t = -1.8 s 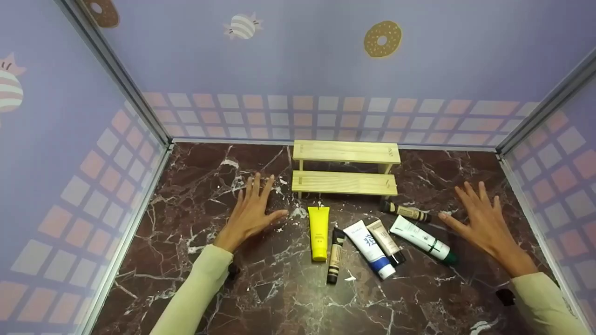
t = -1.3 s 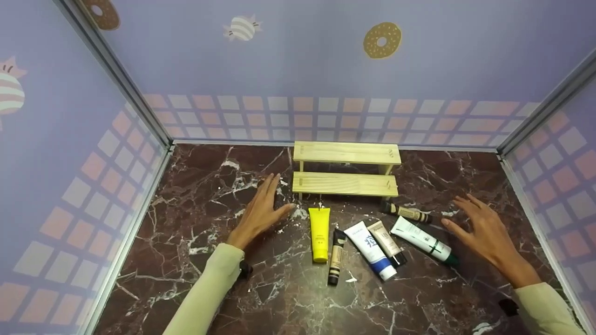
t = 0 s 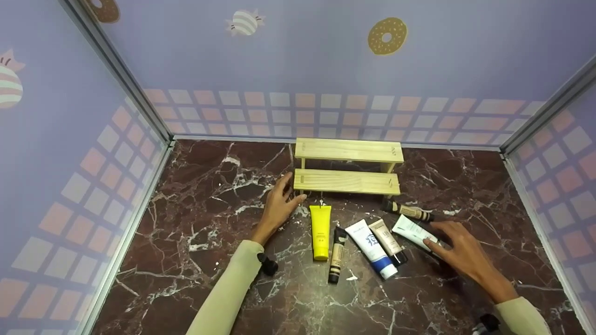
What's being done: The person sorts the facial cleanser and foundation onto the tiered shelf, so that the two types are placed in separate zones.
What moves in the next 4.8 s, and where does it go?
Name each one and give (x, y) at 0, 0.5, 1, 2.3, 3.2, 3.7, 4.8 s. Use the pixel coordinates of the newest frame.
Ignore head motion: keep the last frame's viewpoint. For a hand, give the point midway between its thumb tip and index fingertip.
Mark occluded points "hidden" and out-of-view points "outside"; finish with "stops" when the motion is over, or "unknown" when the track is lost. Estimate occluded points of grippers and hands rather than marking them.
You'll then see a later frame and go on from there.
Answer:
pale mint tube with dark green cap: (425, 239) (424, 239) (423, 238) (417, 215) (411, 187) (409, 176) (385, 150)
right hand: (424, 229) (418, 231) (413, 233) (415, 215) (407, 189) (404, 176) (378, 147)

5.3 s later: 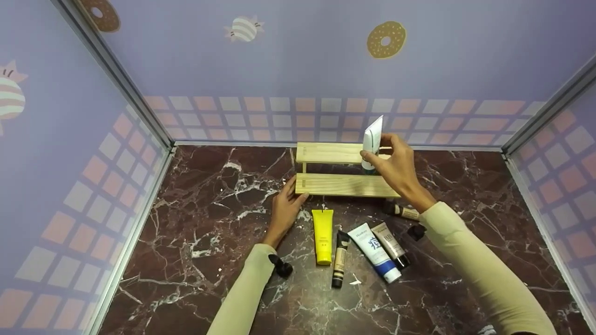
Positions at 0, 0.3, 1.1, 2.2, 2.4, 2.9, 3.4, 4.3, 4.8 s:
pale mint tube with dark green cap: (372, 144) (366, 139) (341, 135) (322, 130) stops
right hand: (366, 143) (359, 138) (335, 132) (315, 125) (315, 126) (331, 136) (346, 148) (379, 157) (392, 175)

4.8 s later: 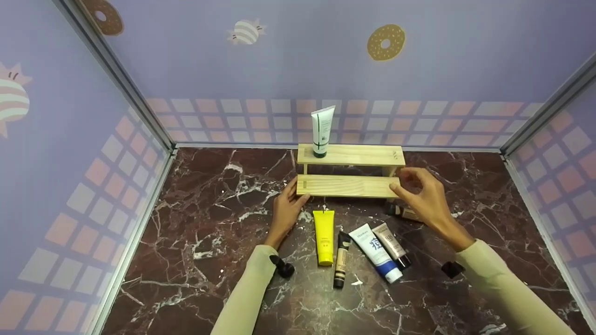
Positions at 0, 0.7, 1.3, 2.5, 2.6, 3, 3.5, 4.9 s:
right hand: (393, 176) (399, 202) (388, 227) (372, 247) (371, 247) (372, 248) (373, 247) (371, 252)

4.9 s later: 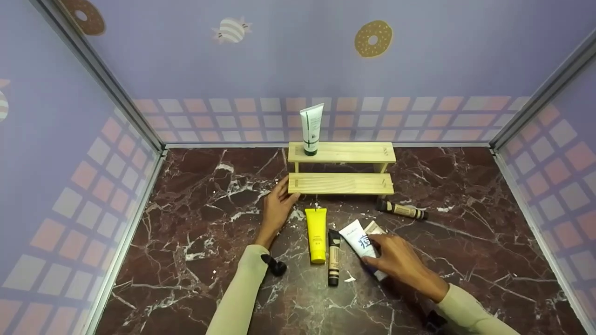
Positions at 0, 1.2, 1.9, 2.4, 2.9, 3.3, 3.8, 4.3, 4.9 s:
white and blue cleanser tube: (363, 249) (366, 225) (370, 210) (372, 200) (372, 189) (371, 178) (368, 169) (365, 158) (360, 148)
right hand: (363, 249) (365, 221) (368, 207) (370, 198) (369, 188) (368, 178) (366, 167) (362, 158) (357, 146)

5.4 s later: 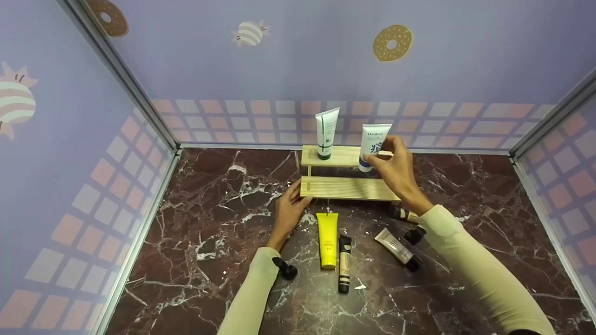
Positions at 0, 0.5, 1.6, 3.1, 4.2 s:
white and blue cleanser tube: (371, 148) (364, 142) (363, 138) stops
right hand: (368, 146) (362, 140) (360, 136) (368, 168) (359, 197)

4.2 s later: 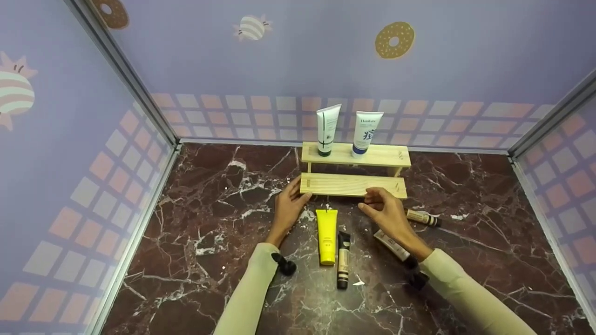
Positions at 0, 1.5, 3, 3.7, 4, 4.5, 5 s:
yellow tube: (327, 236) (327, 236) (322, 235) (325, 224) (326, 220) (339, 208) (354, 198)
right hand: (359, 194) (331, 219) (318, 223) (320, 215) (322, 211) (336, 198) (352, 191)

